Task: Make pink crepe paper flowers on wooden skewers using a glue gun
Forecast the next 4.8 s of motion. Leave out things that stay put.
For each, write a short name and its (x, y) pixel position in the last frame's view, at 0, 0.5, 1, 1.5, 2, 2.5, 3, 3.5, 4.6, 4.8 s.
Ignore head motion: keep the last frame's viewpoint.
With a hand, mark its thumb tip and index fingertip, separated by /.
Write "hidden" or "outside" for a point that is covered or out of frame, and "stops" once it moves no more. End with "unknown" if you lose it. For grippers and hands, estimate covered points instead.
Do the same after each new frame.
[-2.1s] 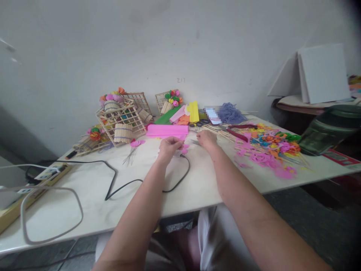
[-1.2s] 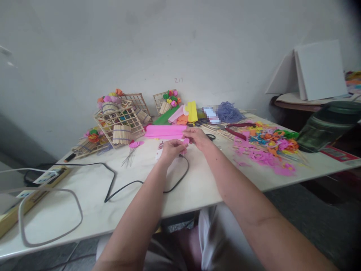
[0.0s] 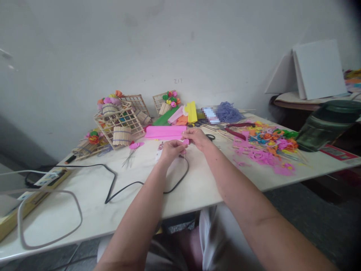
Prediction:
pink crepe paper flower on a skewer: (185, 142) (185, 142) (181, 137) (173, 137) (174, 140) (175, 140) (175, 140) (174, 140) (183, 141) (183, 141)
left hand: (187, 145)/(185, 147) (188, 145)/(185, 146) (182, 140)/(179, 142) (172, 137)/(172, 139) (171, 137)/(170, 139) (171, 137)/(170, 139) (172, 136)/(171, 139) (173, 137)/(171, 140) (185, 142)/(183, 144) (185, 141)/(184, 145)
right hand: (182, 135)/(183, 136) (182, 135)/(183, 134) (184, 130)/(186, 133) (183, 140)/(185, 141) (178, 147)/(178, 148) (178, 149)/(178, 150) (178, 149)/(178, 150) (178, 149)/(178, 150) (179, 135)/(182, 138) (178, 135)/(182, 138)

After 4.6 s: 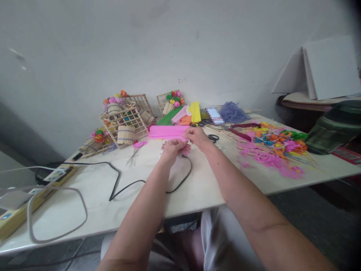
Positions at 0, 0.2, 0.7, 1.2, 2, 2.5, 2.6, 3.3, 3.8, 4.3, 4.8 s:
white hot glue gun: (174, 154) (174, 154) (174, 154) (158, 156) (166, 146) (164, 135) (163, 136) stops
pink crepe paper flower on a skewer: (186, 141) (186, 141) (170, 138) (160, 139) (154, 137) (161, 141) (162, 141) stops
left hand: (188, 142)/(187, 144) (188, 141)/(187, 145) (170, 135)/(169, 138) (159, 136)/(159, 137) (154, 136)/(154, 137) (161, 140)/(162, 142) (162, 140)/(162, 142) (165, 141)/(164, 143) stops
right hand: (182, 135)/(186, 138) (182, 135)/(186, 138) (179, 145)/(178, 143) (175, 159)/(169, 151) (181, 148)/(183, 142) (179, 134)/(179, 138) (179, 134)/(178, 139) (178, 136)/(178, 142) (178, 136)/(181, 143) stops

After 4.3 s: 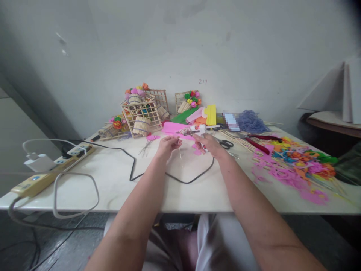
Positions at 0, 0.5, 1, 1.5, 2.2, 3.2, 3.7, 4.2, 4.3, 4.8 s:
white hot glue gun: (196, 132) (196, 132) (196, 131) (197, 132) (197, 132) (199, 131) (198, 131) (193, 137) (193, 138) (182, 146)
pink crepe paper flower on a skewer: (179, 139) (179, 138) (179, 138) (180, 138) (178, 138) (178, 138) (178, 138) (173, 135) (171, 133) (170, 129)
left hand: (180, 138)/(178, 138) (180, 138)/(179, 139) (180, 138)/(179, 139) (180, 138)/(179, 139) (179, 138)/(178, 139) (179, 138)/(179, 139) (178, 137)/(177, 138) (174, 133)/(172, 135) (172, 132)/(171, 132) (172, 129)/(172, 130)

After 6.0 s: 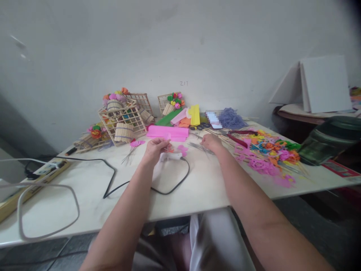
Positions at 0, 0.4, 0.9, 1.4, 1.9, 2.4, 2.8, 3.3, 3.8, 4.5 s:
left hand: (170, 141)/(168, 144) (171, 141)/(169, 145) (170, 141)/(168, 145) (170, 141)/(168, 145) (170, 141)/(168, 144) (173, 142)/(172, 144) (174, 143)/(173, 144) (172, 143)/(170, 145) (174, 145)/(173, 147) (176, 145)/(174, 147)

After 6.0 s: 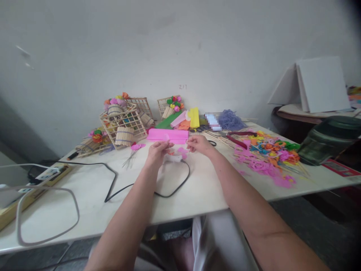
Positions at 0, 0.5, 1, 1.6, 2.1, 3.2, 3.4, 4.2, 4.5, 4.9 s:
white hot glue gun: (171, 158) (171, 158) (171, 158) (171, 158) (171, 158) (171, 158) (171, 158) (172, 149) (178, 134) (178, 136)
pink crepe paper flower on a skewer: (168, 140) (169, 142) (171, 143) (171, 143) (171, 142) (161, 139) (153, 136) (145, 136) (159, 140) (164, 142)
left hand: (169, 142)/(168, 144) (170, 142)/(169, 143) (171, 143)/(172, 143) (172, 143)/(172, 143) (172, 143)/(172, 143) (163, 138)/(162, 140) (156, 137)/(156, 138) (149, 137)/(149, 138) (161, 141)/(159, 144) (164, 143)/(163, 145)
right hand: (186, 144)/(188, 145) (180, 150)/(182, 152) (176, 154)/(178, 156) (175, 155)/(178, 157) (175, 155)/(177, 158) (174, 150)/(173, 150) (169, 160)/(169, 150) (179, 153)/(182, 146) (181, 141)/(182, 144) (182, 139)/(182, 147)

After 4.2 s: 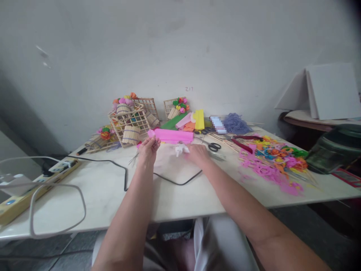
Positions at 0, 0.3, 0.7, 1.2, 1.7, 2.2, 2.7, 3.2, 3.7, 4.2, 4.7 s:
white hot glue gun: (180, 149) (190, 135) (191, 137) (189, 137) (190, 137) (191, 137) (191, 137) stops
pink crepe paper flower on a skewer: (152, 135) (166, 140) (170, 142) stops
left hand: (156, 137)/(156, 138) (167, 141)/(165, 144) (170, 143)/(169, 145) stops
right hand: (184, 154)/(187, 148) (187, 142)/(187, 145) (189, 140)/(188, 148) (188, 142)/(191, 150) stops

